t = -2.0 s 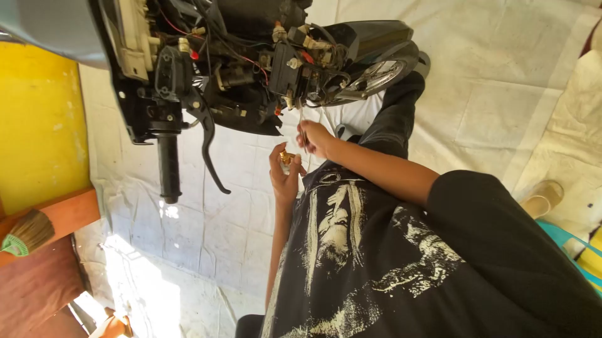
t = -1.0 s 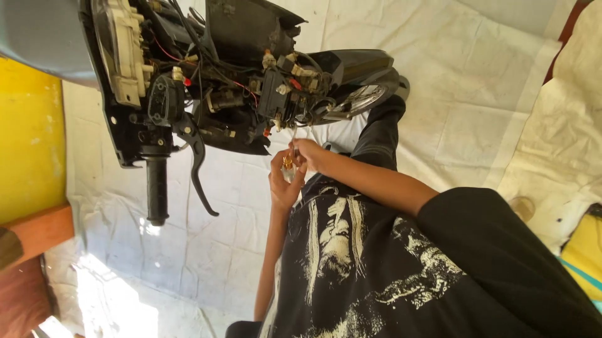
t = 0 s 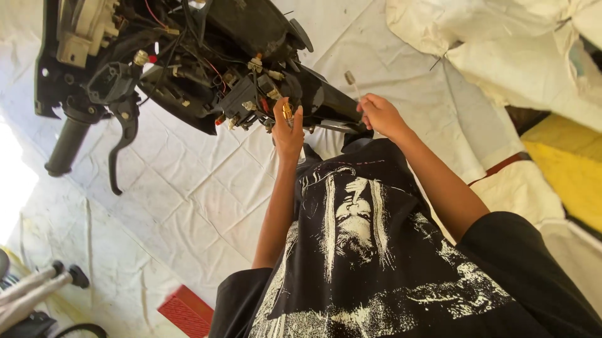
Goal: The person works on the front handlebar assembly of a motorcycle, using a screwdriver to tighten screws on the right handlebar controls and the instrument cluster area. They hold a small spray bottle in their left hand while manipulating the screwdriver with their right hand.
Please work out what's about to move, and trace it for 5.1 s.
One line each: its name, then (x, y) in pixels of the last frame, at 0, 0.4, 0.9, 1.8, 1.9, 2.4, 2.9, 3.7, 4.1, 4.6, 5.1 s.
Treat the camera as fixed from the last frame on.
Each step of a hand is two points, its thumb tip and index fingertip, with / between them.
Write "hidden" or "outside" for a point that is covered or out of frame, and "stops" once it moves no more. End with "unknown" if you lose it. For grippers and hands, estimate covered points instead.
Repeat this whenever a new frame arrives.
small clear spray bottle with gold cap: (288, 114) (287, 118) (279, 143) (268, 147) (269, 146) (269, 152) (271, 152) (274, 157) (280, 148) (272, 157) (265, 161)
toothbrush with pale handle: (358, 93) (306, 95) (281, 80) (288, 90) (290, 92) (288, 86) (289, 88) (285, 92) (286, 90) stops
left hand: (299, 107)/(288, 99) (296, 111)/(285, 104) (293, 138)/(278, 127) (282, 140)/(265, 130) (283, 139)/(267, 128) (282, 145)/(265, 135) (286, 147)/(270, 138) (286, 150)/(269, 141) (295, 146)/(277, 133) (286, 151)/(269, 141) (279, 155)/(262, 147)
right hand: (362, 101)/(358, 111) (319, 101)/(314, 92) (291, 88)/(297, 97) (297, 86)/(301, 92) (297, 91)/(298, 94) (297, 95)/(299, 99) (299, 97)/(298, 98) (297, 96)/(287, 98) (291, 89)/(288, 92) (295, 87)/(294, 86) (297, 78)/(297, 83)

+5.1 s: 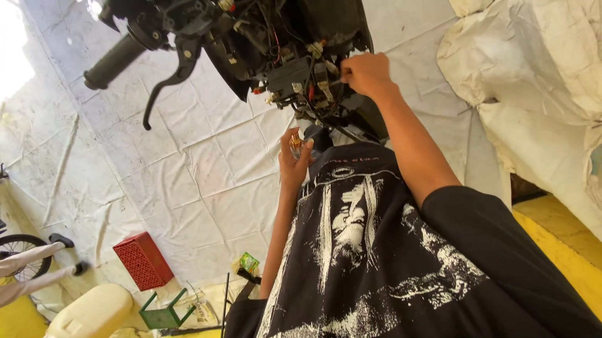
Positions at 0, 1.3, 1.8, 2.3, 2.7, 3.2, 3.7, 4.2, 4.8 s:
small clear spray bottle with gold cap: (295, 145) (297, 139) (293, 137) (294, 135) (296, 136) (295, 135) (298, 138) (296, 138) (308, 141)
toothbrush with pale handle: (339, 82) hidden (339, 85) (339, 85) (339, 84) (340, 84) (342, 84) (344, 84) (346, 98)
left hand: (311, 144)/(297, 130) (313, 139)/(299, 123) (309, 137)/(295, 122) (309, 135)/(296, 119) (311, 135)/(298, 120) (309, 135)/(296, 120) (313, 137)/(301, 122) (311, 137)/(299, 122) (324, 137)/(310, 124)
right hand: (350, 75)/(348, 81) (338, 87)/(346, 85) (346, 83)/(352, 83) (340, 84)/(343, 83) (345, 80)/(352, 80) (338, 84)/(341, 82) (336, 87)/(340, 85) (357, 84)/(362, 88) (359, 92)/(366, 101)

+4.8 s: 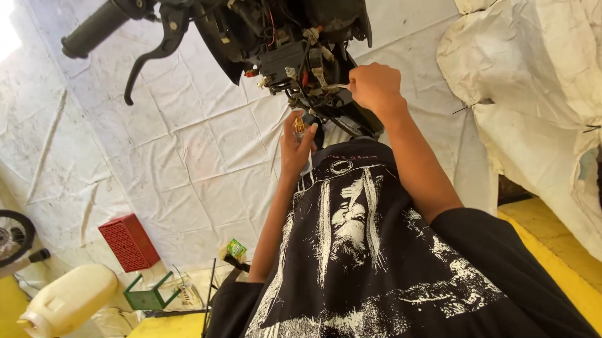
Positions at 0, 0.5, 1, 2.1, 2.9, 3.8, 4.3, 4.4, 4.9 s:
small clear spray bottle with gold cap: (299, 129) (303, 108) (301, 113) (270, 121) (286, 141) (294, 140) (305, 137) (305, 136) (301, 134)
toothbrush with pale handle: (340, 86) (345, 100) (341, 102) (334, 88) (329, 87) (333, 88) (329, 92) (337, 89) (330, 92)
left hand: (315, 126)/(302, 111) (317, 107)/(312, 95) (314, 122)/(311, 104) (282, 121)/(276, 106) (298, 136)/(287, 123) (308, 135)/(295, 122) (319, 132)/(308, 120) stops
right hand: (354, 81)/(361, 91) (355, 109)/(356, 109) (350, 98)/(350, 100) (347, 86)/(347, 96) (337, 87)/(343, 90) (344, 85)/(352, 90) (337, 83)/(342, 88) (347, 87)/(352, 87) (338, 86)/(344, 91)

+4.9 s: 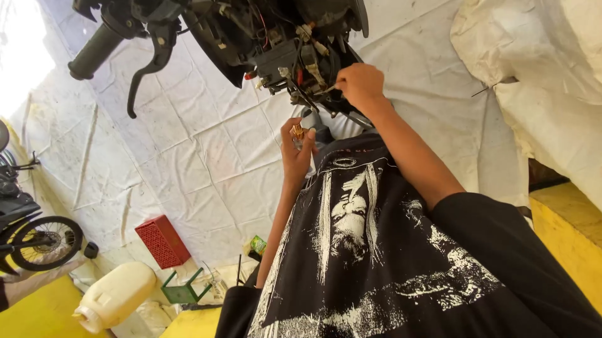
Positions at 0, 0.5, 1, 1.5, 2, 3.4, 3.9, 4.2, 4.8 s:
small clear spray bottle with gold cap: (297, 135) (293, 138) (292, 141) (294, 150) (295, 165) (274, 138) (276, 64) outside outside
toothbrush with pale handle: (329, 89) (329, 94) (328, 91) (332, 90) (330, 92) (353, 95) (357, 45) (390, 13) outside
left hand: (313, 131)/(301, 119) (304, 132)/(292, 120) (304, 134)/(291, 123) (307, 144)/(294, 133) (312, 159)/(292, 149) (291, 145)/(276, 123) (292, 53)/(270, 39) outside outside
right hand: (337, 82)/(343, 87) (335, 89)/(341, 92) (335, 88)/(341, 92) (341, 86)/(345, 90) (337, 90)/(341, 90) (359, 97)/(360, 99) (364, 50)/(363, 55) (400, 13)/(396, 22) outside

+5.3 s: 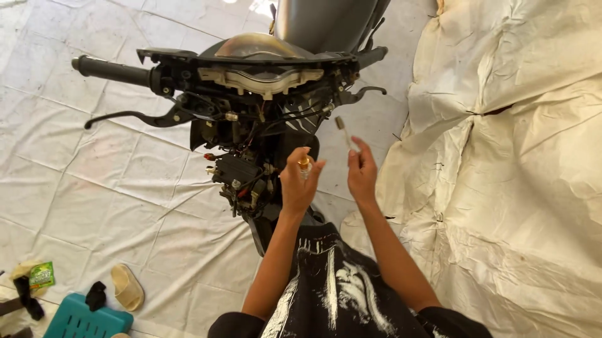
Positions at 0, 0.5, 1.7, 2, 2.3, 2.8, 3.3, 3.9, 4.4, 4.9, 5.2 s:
small clear spray bottle with gold cap: (305, 167) (295, 160) (309, 155) (312, 157) (313, 157) (309, 158) (317, 156) stops
toothbrush with pale handle: (349, 140) (337, 121) (349, 114) (343, 120) (338, 122) (327, 127) (346, 118) (342, 120) (354, 112) (361, 114) (350, 119)
left hand: (323, 161)/(308, 148) (316, 161)/(302, 143) (325, 156)/(315, 140) (328, 159)/(318, 142) (328, 157)/(318, 141) (326, 155)/(316, 140) (332, 157)/(323, 140) stops
right hand: (353, 152)/(352, 139) (344, 133)/(340, 126) (353, 130)/(349, 118) (348, 136)/(344, 123) (348, 137)/(341, 125) (338, 142)/(330, 130) (353, 135)/(348, 122) (350, 135)/(343, 123) (360, 132)/(356, 119) (366, 133)/(362, 118) (356, 136)/(352, 123)

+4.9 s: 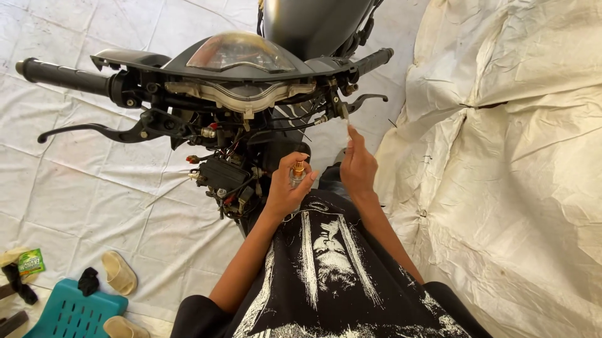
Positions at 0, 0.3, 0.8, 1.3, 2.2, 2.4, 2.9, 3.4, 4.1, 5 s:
small clear spray bottle with gold cap: (297, 175) (299, 174) (293, 175) (308, 166) (311, 171) (313, 171) (307, 172) stops
toothbrush with pale handle: (348, 124) (337, 128) (352, 124) (336, 132) (327, 136) (316, 139) (318, 141) (321, 136) (301, 137) (307, 132)
left hand: (314, 173)/(305, 158) (316, 173)/(306, 157) (313, 175)/(298, 155) (322, 164)/(316, 144) (327, 173)/(320, 151) (331, 174)/(323, 152) (322, 175)/(317, 154) (321, 176)/(314, 154) (318, 174)/(310, 152) (319, 173)/(310, 149)
right hand: (353, 144)/(349, 128) (342, 146)/(339, 132) (359, 142)/(351, 132) (345, 144)/(340, 139) (336, 147)/(330, 147) (322, 153)/(321, 153) (326, 154)/(324, 151) (325, 146)/(320, 149) (312, 147)/(312, 150) (317, 141)/(314, 145)

